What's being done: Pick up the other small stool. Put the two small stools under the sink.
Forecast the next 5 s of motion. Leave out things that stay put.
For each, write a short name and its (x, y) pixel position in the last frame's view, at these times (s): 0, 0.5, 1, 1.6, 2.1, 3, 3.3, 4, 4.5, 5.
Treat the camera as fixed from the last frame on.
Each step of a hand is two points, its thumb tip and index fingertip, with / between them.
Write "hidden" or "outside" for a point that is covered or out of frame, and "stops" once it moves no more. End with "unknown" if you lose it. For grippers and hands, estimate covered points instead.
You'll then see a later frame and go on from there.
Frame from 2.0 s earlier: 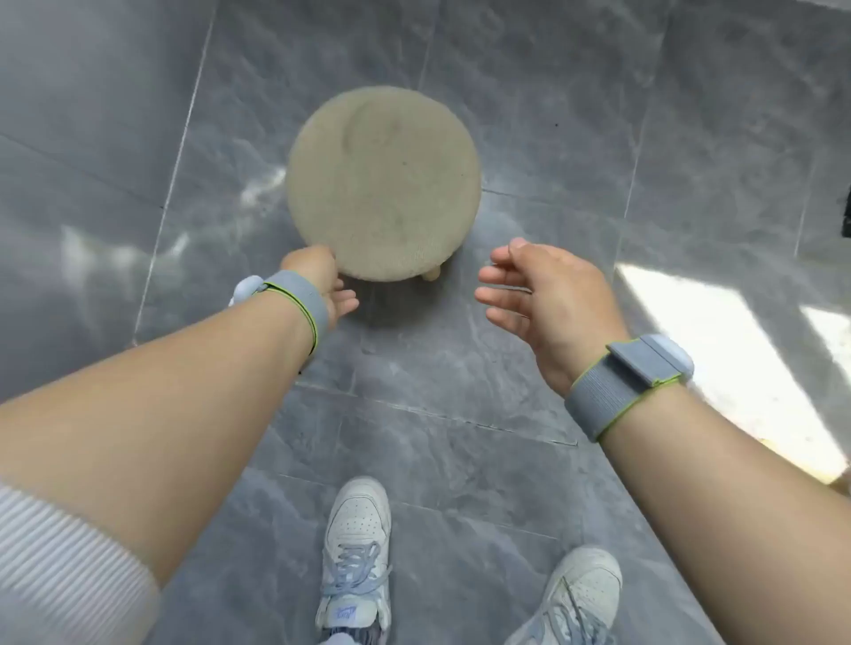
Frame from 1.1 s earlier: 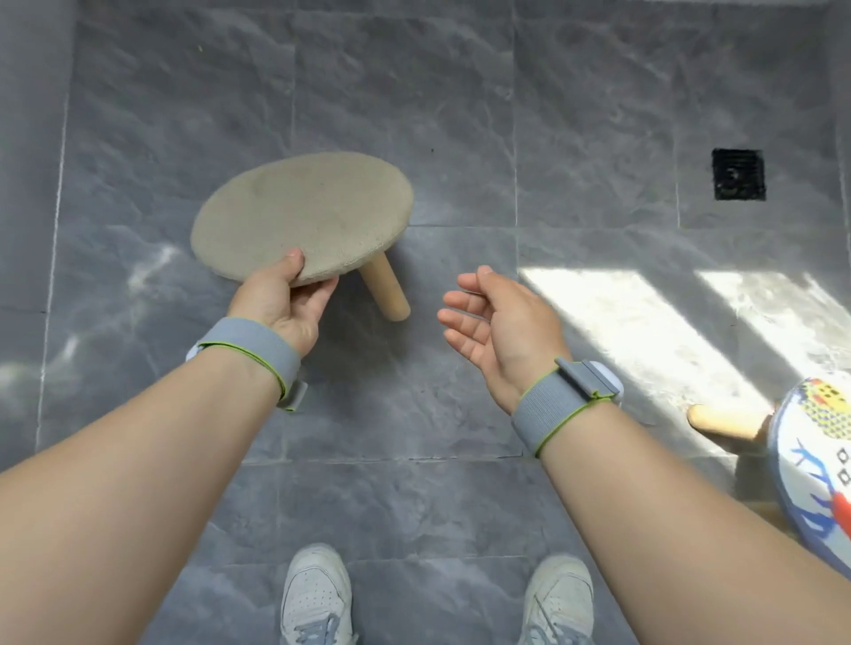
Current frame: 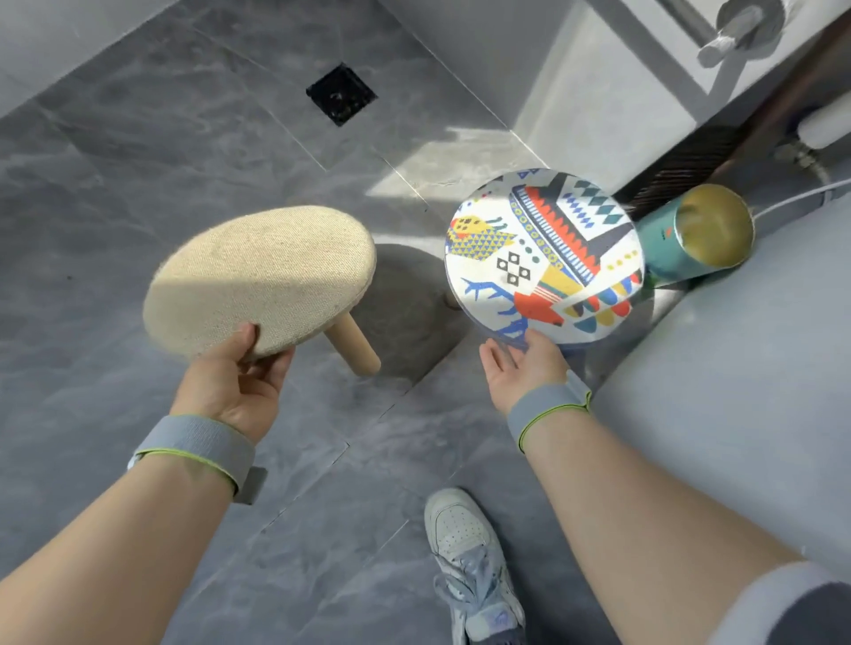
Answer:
beige round stool: (261, 283) (268, 282) outside hidden hidden hidden hidden hidden hidden hidden
colorful patterned round stool: (544, 259) (545, 239) (485, 171) hidden hidden hidden hidden hidden hidden hidden
left hand: (259, 322)/(253, 317) (265, 326)/(259, 318) outside unknown
right hand: (523, 321)/(509, 327) (531, 267)/(518, 281) (495, 147)/(496, 171) unknown

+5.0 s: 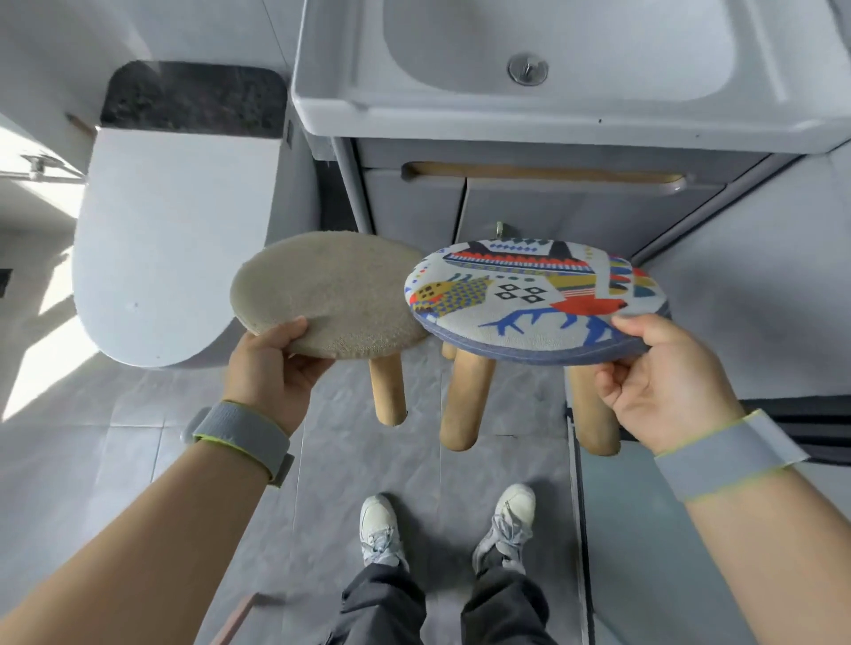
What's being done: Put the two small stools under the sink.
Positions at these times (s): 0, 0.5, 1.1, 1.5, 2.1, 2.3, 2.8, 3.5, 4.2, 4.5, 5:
beige round stool: (332, 295) (393, 344) (404, 321) (411, 299) (411, 294) (413, 293) (417, 282) stops
colorful patterned round stool: (536, 301) (513, 334) (490, 316) (496, 300) (493, 300) (495, 294) (501, 285) stops
left hand: (306, 324)/(299, 310) (377, 364)/(372, 355) (402, 341)/(396, 335) (411, 319)/(404, 314) (413, 315)/(408, 318) (413, 310)/(414, 321) (420, 300)/(421, 301) (422, 288)/(424, 291) (422, 298)/(418, 291) (429, 299)/(422, 293) (431, 299)/(423, 290)
right hand: (606, 318)/(609, 322) (551, 342)/(551, 343) (514, 330)/(514, 329) (515, 312)/(517, 310) (489, 316)/(482, 323) (490, 308)/(484, 309) (494, 300)/(495, 296) (495, 289)/(495, 287) (501, 289)/(498, 288) (505, 289)/(501, 291) (497, 288)/(495, 288)

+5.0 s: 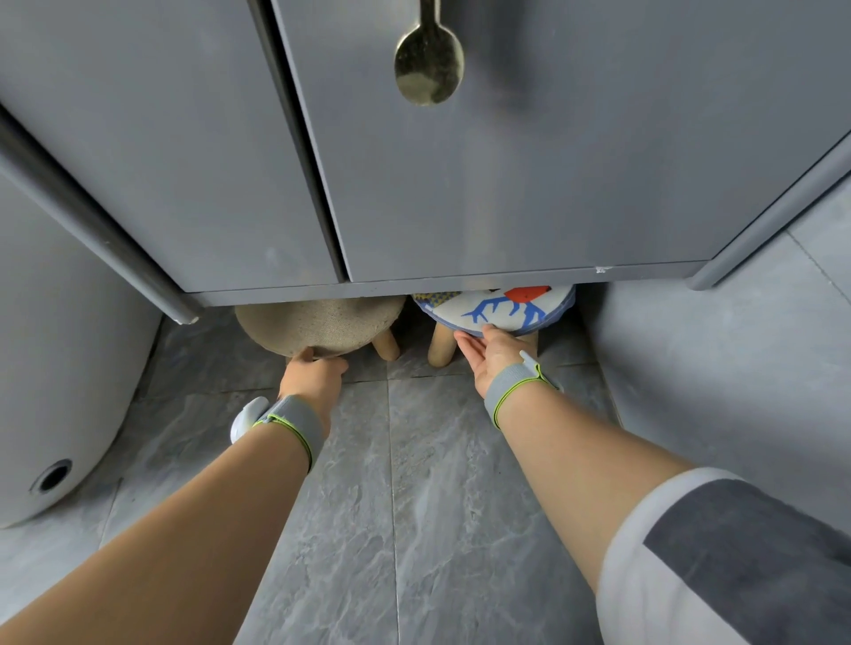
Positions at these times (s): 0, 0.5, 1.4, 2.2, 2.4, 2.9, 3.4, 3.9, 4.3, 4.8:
left hand: (342, 361)/(330, 347) (345, 364)/(340, 352) (331, 345)/(335, 348) (334, 347)/(357, 348) (333, 348)/(354, 347) (333, 359)/(333, 356) (347, 368)/(340, 345) (348, 372)/(339, 355) (346, 368)/(329, 343) (351, 366)/(325, 338)

